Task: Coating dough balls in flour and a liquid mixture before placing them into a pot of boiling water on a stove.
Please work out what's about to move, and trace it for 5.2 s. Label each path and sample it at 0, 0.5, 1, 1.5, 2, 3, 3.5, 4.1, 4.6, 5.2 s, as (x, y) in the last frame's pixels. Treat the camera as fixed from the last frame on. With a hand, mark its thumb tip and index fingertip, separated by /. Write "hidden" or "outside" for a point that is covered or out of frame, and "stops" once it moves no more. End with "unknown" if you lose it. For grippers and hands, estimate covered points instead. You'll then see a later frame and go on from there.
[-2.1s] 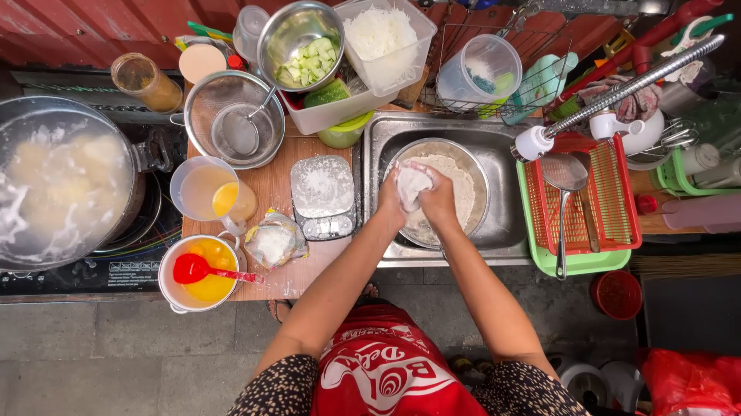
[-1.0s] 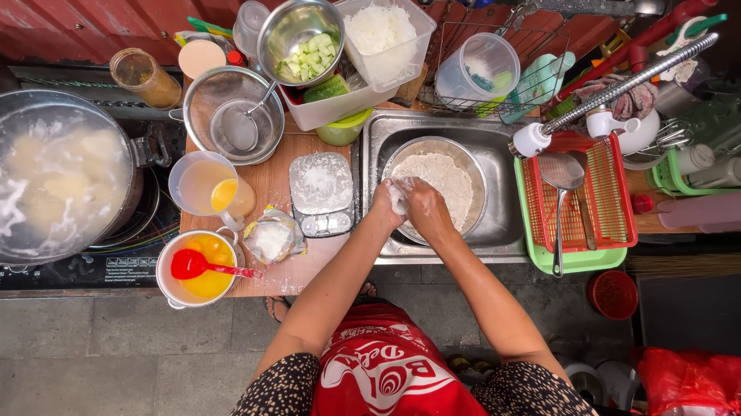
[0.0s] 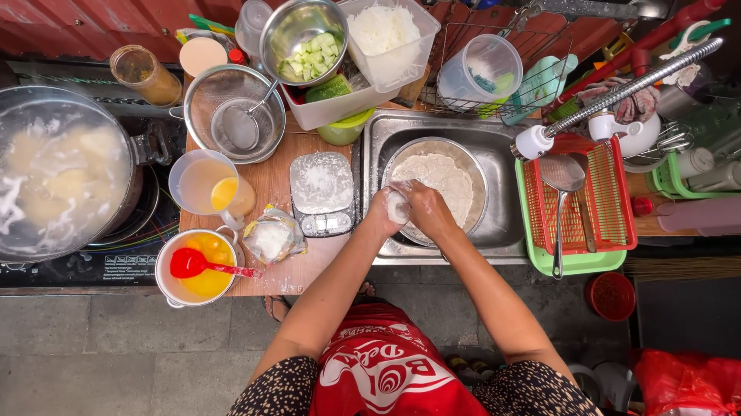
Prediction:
floured white dough ball: (397, 206) (398, 213) (399, 209) (399, 204) (335, 203) (144, 240) (138, 244) (137, 245) (141, 241) (140, 253)
red plastic ladle: (204, 266) (204, 266) (204, 266) (204, 266) (204, 266) (194, 275) (174, 277) (203, 270) (225, 269) (215, 276)
left hand: (398, 190)/(401, 193) (396, 195)/(400, 197) (396, 194)/(402, 195) (391, 192)/(401, 189) (325, 185)/(337, 182) (122, 228)/(132, 214) (115, 233)/(126, 219) (112, 236)/(124, 221) (116, 232)/(129, 217) (118, 246)/(128, 231)
right hand: (402, 205)/(399, 196) (404, 210)/(401, 207) (408, 209)/(401, 198) (418, 200)/(405, 177) (400, 204)/(390, 185) (247, 287)/(247, 268) (235, 271)/(229, 261) (235, 258)/(248, 254) (267, 249)/(269, 247) (259, 244)/(260, 243)

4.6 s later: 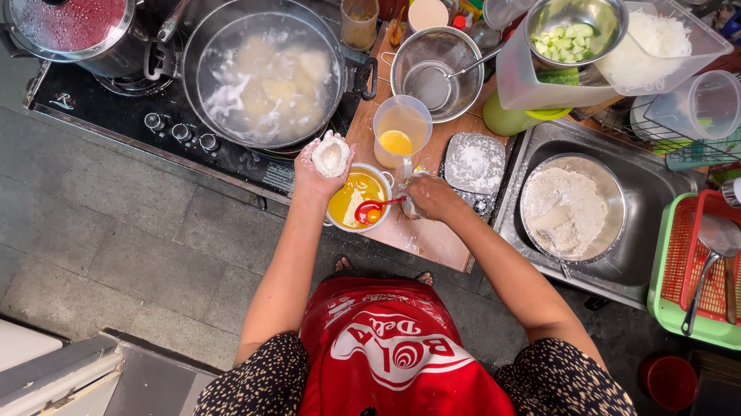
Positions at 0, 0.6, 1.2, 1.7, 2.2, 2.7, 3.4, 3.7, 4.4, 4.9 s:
floured white dough ball: (331, 156) (324, 166) (319, 169) stops
red plastic ladle: (380, 206) (375, 208) (381, 192) (384, 179) (385, 174) (384, 172) (384, 170) (384, 170) (377, 188) (376, 213)
left hand: (318, 141)/(330, 132) (312, 153)/(322, 143) (306, 157)/(317, 148) stops
right hand: (417, 202)/(417, 201) (419, 194)/(414, 194) (425, 179)/(432, 184) (435, 169)/(436, 175) (443, 167)/(445, 169) (434, 168)/(443, 172) (427, 167)/(444, 170) (428, 166)/(439, 168) (416, 187)/(420, 189) (410, 214)/(415, 210)

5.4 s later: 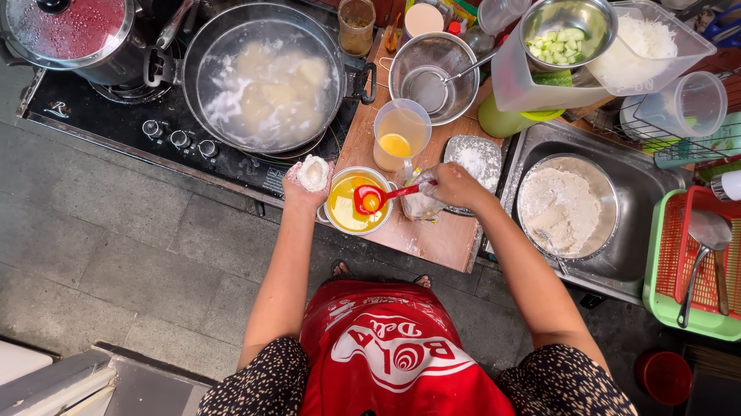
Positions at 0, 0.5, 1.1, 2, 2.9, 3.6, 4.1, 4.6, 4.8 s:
floured white dough ball: (313, 173) (320, 180) (341, 185) (335, 187) (327, 176) (384, 192) (388, 196) stops
red plastic ladle: (384, 196) (389, 156) (365, 158) (364, 160) (365, 205) (340, 196) stops
left hand: (301, 165)/(313, 156) (307, 172)/(319, 162) (331, 172)/(343, 164) (323, 176)/(334, 169) (316, 167)/(329, 159) (376, 172)/(387, 170) (377, 179)/(396, 177) stops
right hand: (427, 191)/(426, 192) (446, 149)/(449, 151) (415, 164)/(412, 158) (419, 167)/(410, 163) (404, 207)/(405, 205) (403, 200)/(376, 166) (404, 195)/(381, 178) (399, 199)/(385, 172) (403, 195)/(392, 178)

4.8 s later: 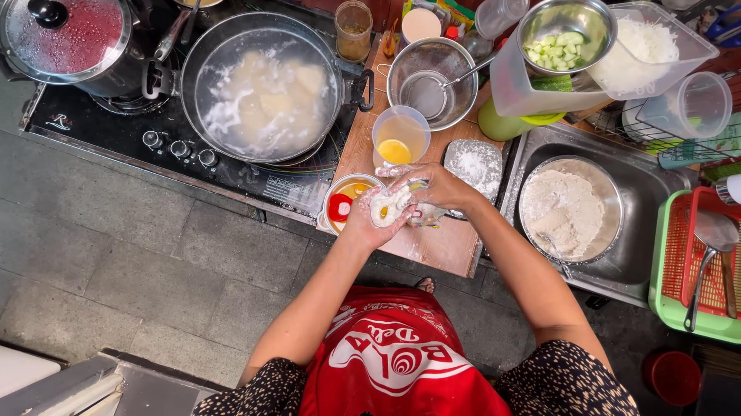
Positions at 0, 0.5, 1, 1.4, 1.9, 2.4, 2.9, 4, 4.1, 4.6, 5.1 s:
floured white dough ball: (389, 207) (390, 208) (386, 205) (386, 205) (386, 206) (386, 205) (385, 202) (272, 145) (261, 139) (244, 130) (257, 137)
left hand: (380, 188)/(397, 185) (383, 185)/(398, 185) (382, 184)/(393, 185) (384, 179)/(392, 181) (387, 174)/(387, 181) (382, 183)/(396, 184) (377, 182)/(396, 180) (263, 133)/(279, 130) (249, 128)/(265, 124) (232, 114)/(242, 112) (224, 91)/(219, 81)
right hand: (403, 206)/(391, 189) (397, 218)/(373, 193) (393, 206)/(379, 197) (388, 216)/(374, 200) (386, 220)/(372, 203) (398, 205)/(386, 190) (403, 197)/(397, 180) (404, 187)/(396, 167) (405, 186)/(397, 166) (413, 181)/(408, 162) (419, 180)/(414, 160)

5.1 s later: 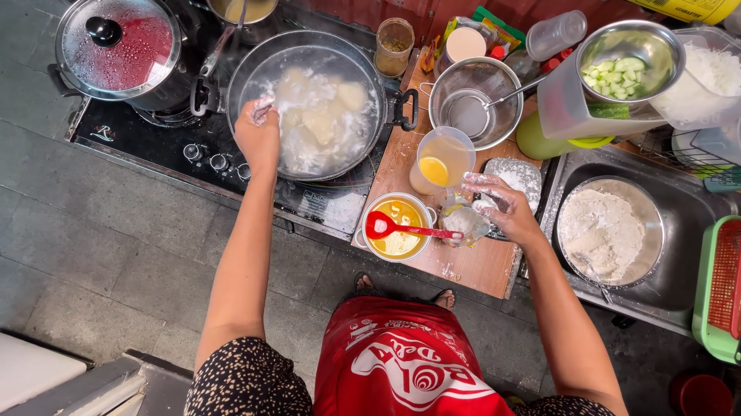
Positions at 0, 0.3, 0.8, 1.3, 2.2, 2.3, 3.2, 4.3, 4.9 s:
small metal spoon: (597, 281) (597, 281) (597, 281) (595, 261) (604, 245) (605, 238) (592, 245) (580, 259) (614, 246)
small beige dough lump: hidden hidden hidden hidden hidden hidden hidden (588, 241) (602, 234)
left hand: (273, 111)/(269, 101) (282, 133)/(269, 116) (337, 143)/(323, 126) (490, 171)/(487, 150) (577, 256)/(565, 239) (571, 257)/(561, 239) (595, 269)/(586, 240) (569, 272)/(561, 246) (577, 266)/(575, 247)
right hand: (473, 207)/(466, 187) (481, 206)/(476, 188) (568, 214)/(568, 202) (596, 269)/(599, 258) (603, 262)/(606, 259) (606, 254)/(608, 252) (599, 254)/(591, 246) (573, 261)/(572, 259) (600, 249)/(595, 242)

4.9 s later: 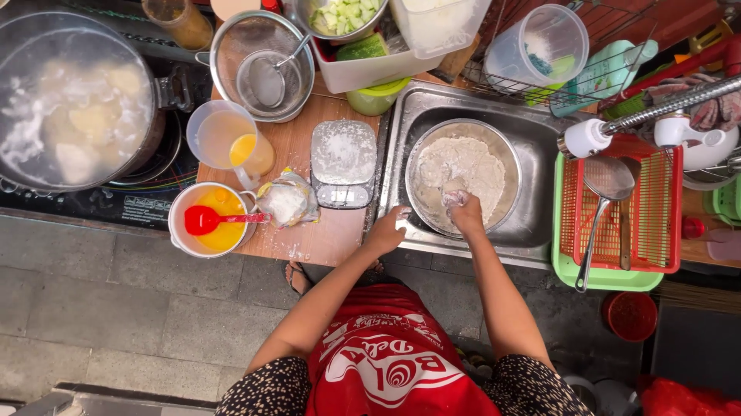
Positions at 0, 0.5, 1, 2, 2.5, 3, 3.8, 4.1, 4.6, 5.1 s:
small metal spoon: (453, 199) (369, 160) (363, 155) (371, 154) (372, 156) (448, 187) (452, 203) (451, 203) (446, 218) (404, 165)
small beige dough lump: (454, 186) (350, 152) (348, 151) (343, 150) (336, 152) stops
small pale dough piece: hidden hidden hidden hidden hidden hidden hidden hidden (444, 204) (387, 156)
left hand: (406, 229)/(408, 208) (344, 196)/(353, 159) (344, 187)/(359, 155) (324, 177)/(335, 144) (329, 182)/(353, 149) (325, 187)/(339, 162) (344, 232)/(368, 207) (358, 240)/(372, 224) (337, 203)/(344, 179) (326, 185)/(336, 151)
right hand: (448, 203)/(446, 197) (382, 163)/(384, 166) (371, 154)/(378, 160) (384, 161)/(388, 162) (387, 159)/(388, 161) (450, 198)/(456, 193) (465, 216)/(463, 212) (463, 216)/(461, 212) (451, 222)/(449, 217) (412, 180)/(415, 176)

